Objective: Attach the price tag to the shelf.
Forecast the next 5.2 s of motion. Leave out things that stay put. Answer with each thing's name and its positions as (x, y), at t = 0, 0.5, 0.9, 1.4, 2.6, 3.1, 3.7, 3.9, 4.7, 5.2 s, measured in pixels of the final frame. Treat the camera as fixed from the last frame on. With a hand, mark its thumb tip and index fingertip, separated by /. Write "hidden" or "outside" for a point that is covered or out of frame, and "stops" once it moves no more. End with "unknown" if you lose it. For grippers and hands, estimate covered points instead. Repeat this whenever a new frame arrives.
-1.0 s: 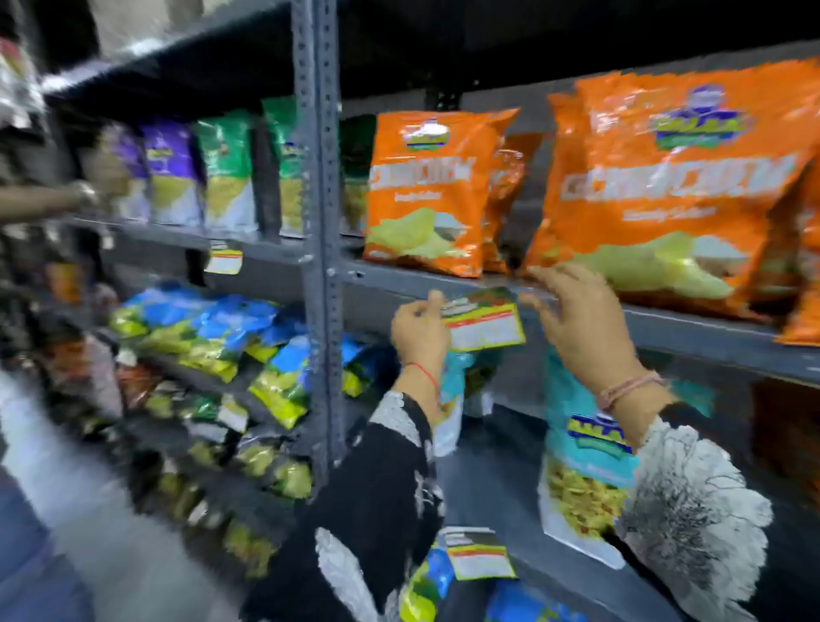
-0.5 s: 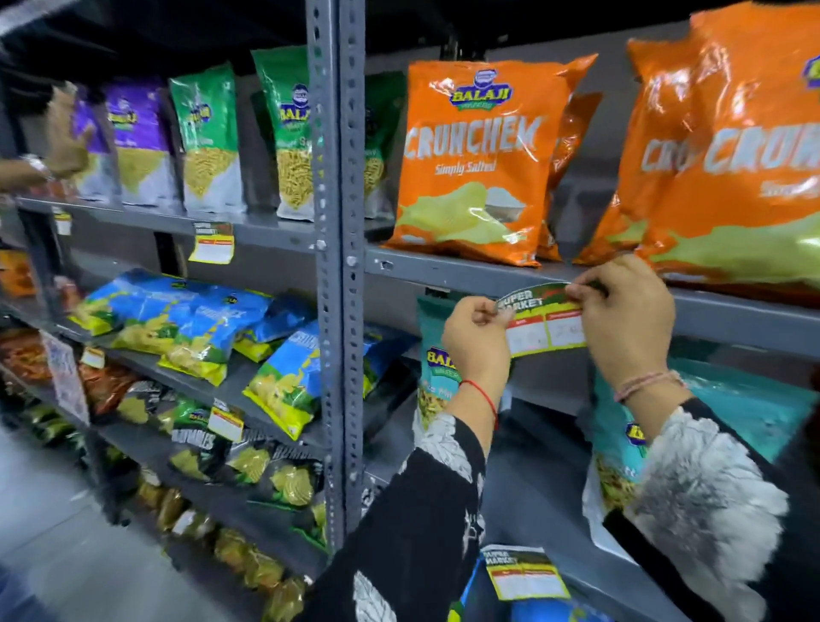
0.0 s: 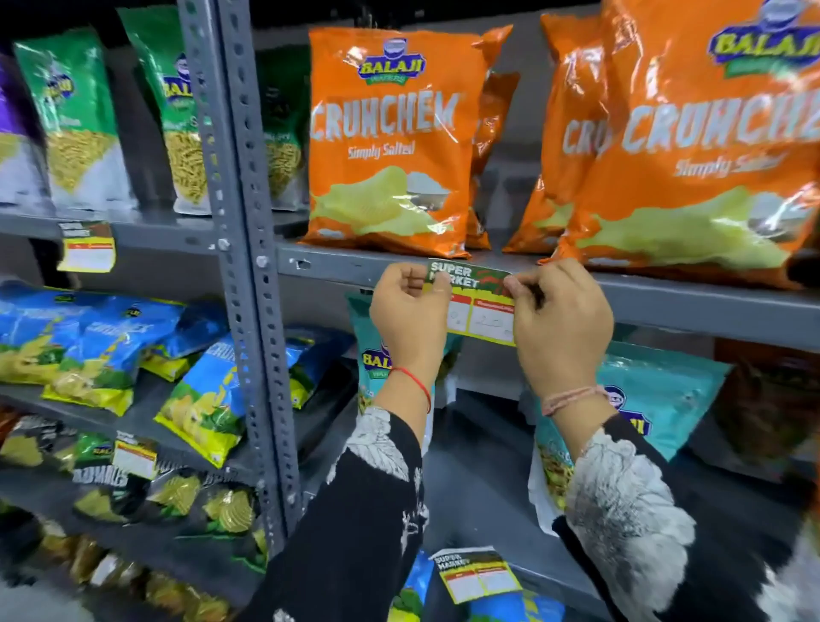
left hand: (444, 269)/(429, 273) (481, 349)/(461, 344) outside outside outside (443, 591)/(445, 590) (444, 559)/(442, 556) (446, 551)/(438, 554) outside outside
right hand: (516, 276)/(523, 289) (580, 335)/(608, 299) outside outside outside (535, 579)/(522, 533) (495, 585)/(500, 596) (492, 573)/(503, 580) outside outside

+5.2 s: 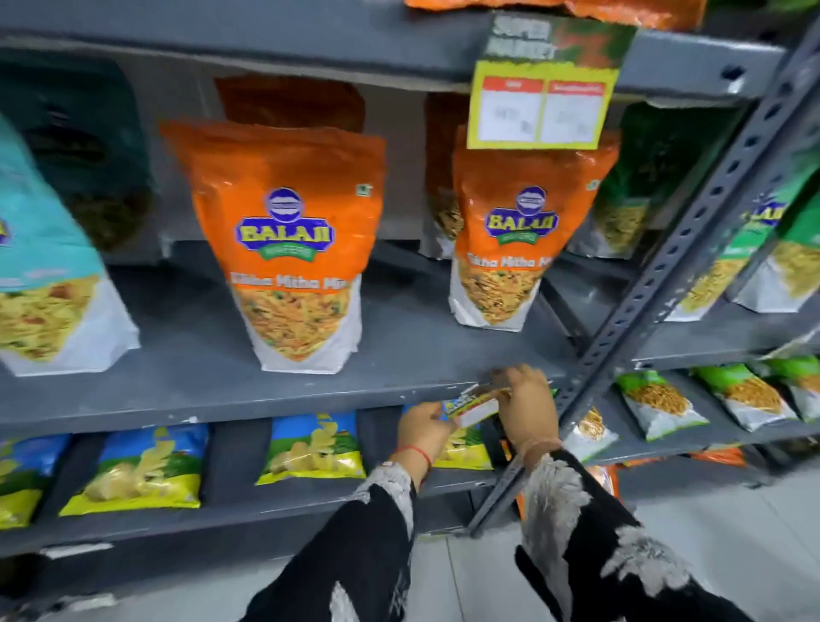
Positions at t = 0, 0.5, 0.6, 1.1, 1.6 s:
yellow supermarket price tag: (474, 404) (468, 404) (464, 399) (465, 400) (454, 402)
left hand: (460, 421)/(448, 418) (438, 406)/(444, 409) (445, 398)/(445, 401) (444, 395)/(440, 402) (441, 387)/(426, 395)
right hand: (503, 396)/(499, 384) (497, 414)/(497, 412) (493, 397)/(495, 397) (496, 397)/(493, 395) (474, 406)/(481, 385)

